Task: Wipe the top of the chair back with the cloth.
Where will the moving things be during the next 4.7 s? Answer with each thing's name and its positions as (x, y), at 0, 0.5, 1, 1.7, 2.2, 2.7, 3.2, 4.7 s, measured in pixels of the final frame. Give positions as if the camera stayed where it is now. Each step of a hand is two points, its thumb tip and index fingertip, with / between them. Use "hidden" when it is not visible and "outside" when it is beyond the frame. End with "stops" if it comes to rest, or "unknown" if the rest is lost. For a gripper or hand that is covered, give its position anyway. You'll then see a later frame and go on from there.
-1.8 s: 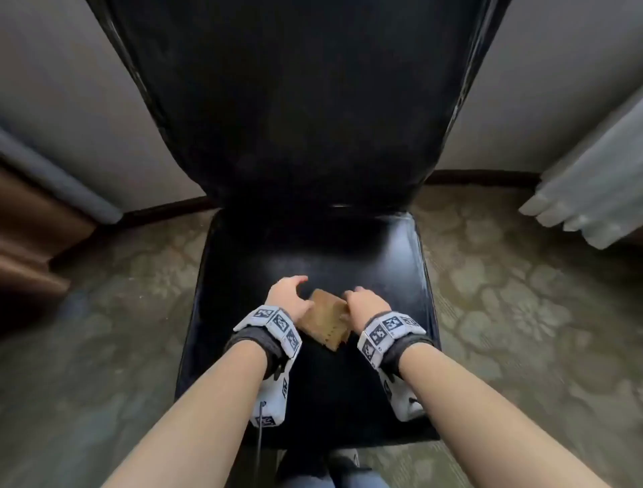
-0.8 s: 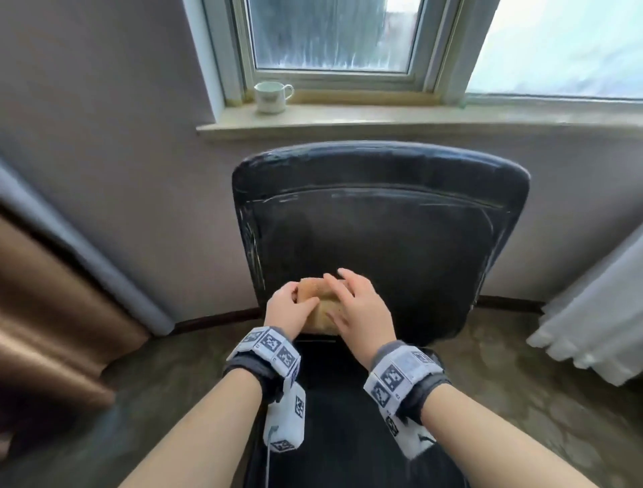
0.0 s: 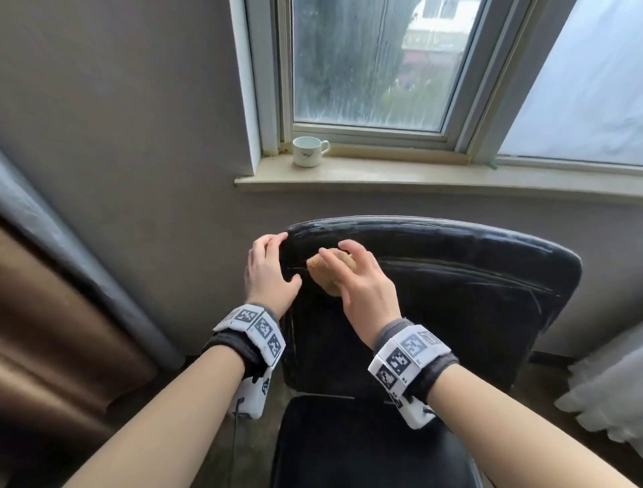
tan cleaning cloth: (328, 271) (352, 234) (367, 232) (433, 223) (415, 230) (457, 232) (527, 244) (519, 284)
left hand: (297, 272)/(286, 230) (322, 267)/(296, 221) (323, 268)/(294, 220) (343, 266)/(322, 204) (380, 268)/(360, 207) (431, 275)/(431, 207) (427, 274)/(427, 209) (416, 277)/(416, 210)
right hand: (343, 286)/(324, 254) (366, 251)/(358, 221) (378, 243)/(370, 221) (442, 223)/(440, 211) (430, 247)/(421, 223) (474, 235)/(460, 209) (548, 253)/(533, 229) (539, 287)/(533, 281)

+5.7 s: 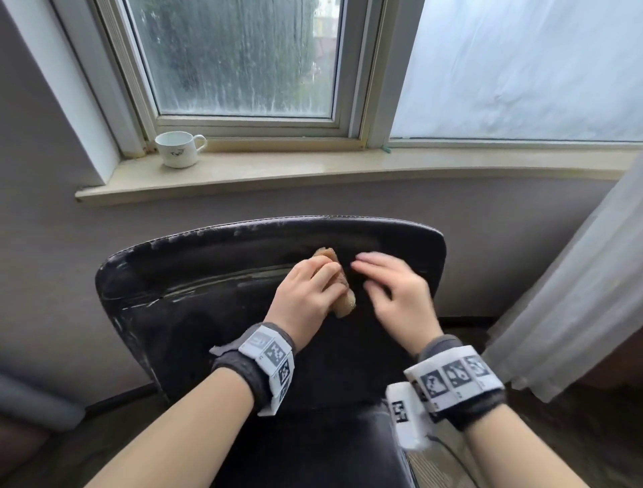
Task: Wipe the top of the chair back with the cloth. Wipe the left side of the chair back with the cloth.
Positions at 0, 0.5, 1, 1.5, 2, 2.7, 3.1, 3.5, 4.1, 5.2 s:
tan cleaning cloth: (336, 283) (297, 286) (283, 283) (333, 280) (339, 278) (237, 289) (192, 298) (146, 311) (159, 353) (104, 359)
left hand: (334, 284)/(339, 291) (295, 286)/(302, 297) (282, 294)/(289, 284) (328, 288)/(335, 289) (333, 288)/(346, 283) (222, 301)/(240, 283) (169, 310)/(192, 294) (126, 328)/(148, 301) (137, 369)/(164, 352) (108, 382)/(89, 366)
right hand: (370, 282)/(357, 257) (387, 266)/(366, 224) (304, 255)/(293, 214) (356, 235)/(333, 208) (361, 237)/(336, 211) (312, 270)/(302, 218) (264, 293)/(243, 234) (249, 292)/(202, 250) (232, 298)/(197, 258) (179, 318)/(119, 271)

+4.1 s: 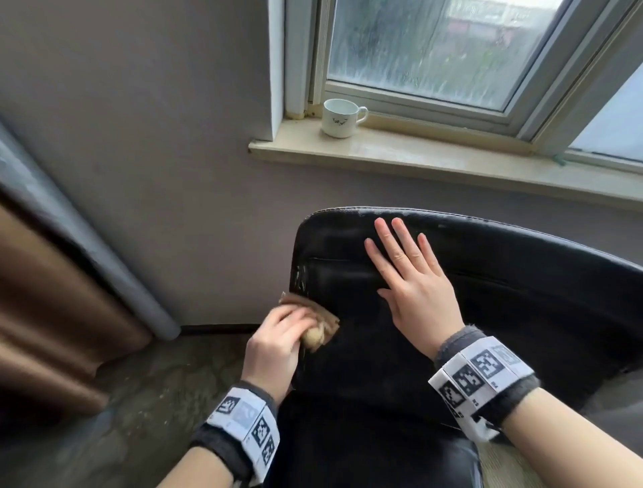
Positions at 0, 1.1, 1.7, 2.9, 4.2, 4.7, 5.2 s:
tan cleaning cloth: (314, 321) (258, 307) (286, 308) (298, 299) (310, 336) (321, 333) (283, 367)
left hand: (296, 329)/(317, 321) (256, 329)/(246, 310) (274, 338)/(279, 311) (287, 324)/(291, 304) (300, 354)/(311, 337) (322, 351)/(319, 335) (290, 375)/(282, 369)
right hand: (391, 288)/(373, 239) (337, 292)/(299, 233) (311, 291)/(299, 230) (338, 289)/(299, 232) (363, 304)/(313, 290) (362, 304)/(320, 288) (362, 306)/(314, 296)

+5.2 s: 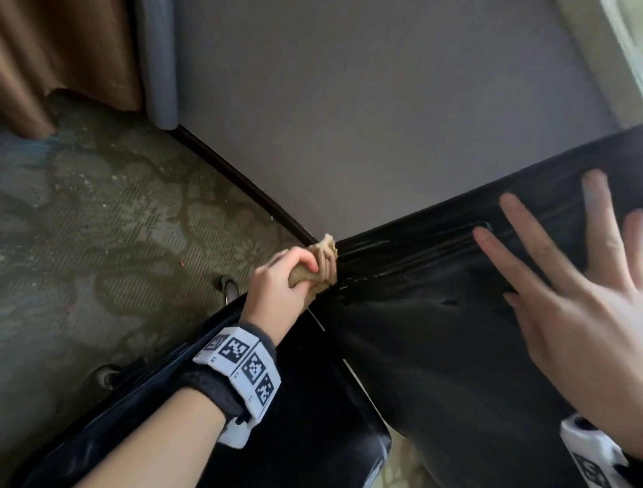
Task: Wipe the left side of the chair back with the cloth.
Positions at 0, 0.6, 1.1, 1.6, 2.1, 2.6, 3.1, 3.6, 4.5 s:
tan cleaning cloth: (320, 267) (334, 267) (320, 269) (310, 282) (395, 276) (331, 296) (360, 287) (316, 299) (344, 295)
left hand: (317, 280)/(321, 269) (325, 266)/(335, 259) (317, 271)/(323, 265) (310, 277)/(315, 272) (378, 285)/(396, 273) (319, 303)/(332, 289) (346, 296)/(360, 286) (310, 307)/(316, 294) (340, 287)/(342, 282)
right hand: (529, 289)/(483, 223) (509, 299)/(481, 235) unknown

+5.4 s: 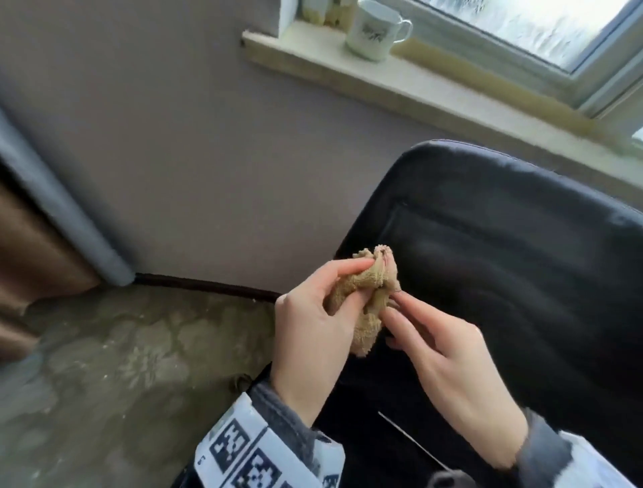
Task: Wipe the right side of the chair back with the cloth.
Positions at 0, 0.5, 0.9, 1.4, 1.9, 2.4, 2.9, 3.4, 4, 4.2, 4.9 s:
tan cleaning cloth: (370, 293) (477, 350) outside outside outside outside (642, 402) outside (581, 436) (571, 388) (474, 413)
left hand: (371, 287)/(382, 262) (480, 411)/(502, 291) (559, 336)/outside outside outside outside (625, 370)/outside (613, 356)/outside (610, 354)/outside (606, 350)/outside (611, 348)/outside
right hand: (382, 314)/(366, 281) (456, 350)/(481, 299) outside outside outside (641, 454)/outside (642, 420)/(634, 397) outside (569, 436)/(595, 432) (556, 399)/(579, 385) (476, 422)/(477, 410)

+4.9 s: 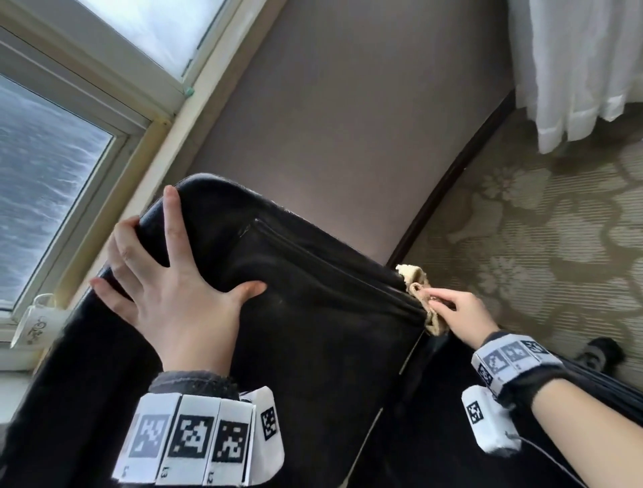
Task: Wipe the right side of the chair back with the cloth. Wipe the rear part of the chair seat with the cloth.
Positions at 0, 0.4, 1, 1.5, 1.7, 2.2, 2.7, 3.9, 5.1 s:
tan cleaning cloth: (421, 298) (432, 293) (422, 291) (326, 251) (318, 256) (491, 297) (442, 366) outside (380, 444)
left hand: (267, 273)/(173, 180) (267, 273)/(171, 181) (266, 274)/(173, 183) (261, 274)/(168, 186) (262, 277)/(165, 190) (358, 423)/(354, 383) outside/(397, 474) outside outside
right hand: (429, 302)/(422, 290) (438, 294)/(435, 287) (426, 291)/(419, 288) (337, 250)/(322, 239) (326, 269)/(308, 249) (503, 299)/(486, 288) (447, 368)/(436, 365) outside (385, 447)/(374, 441)

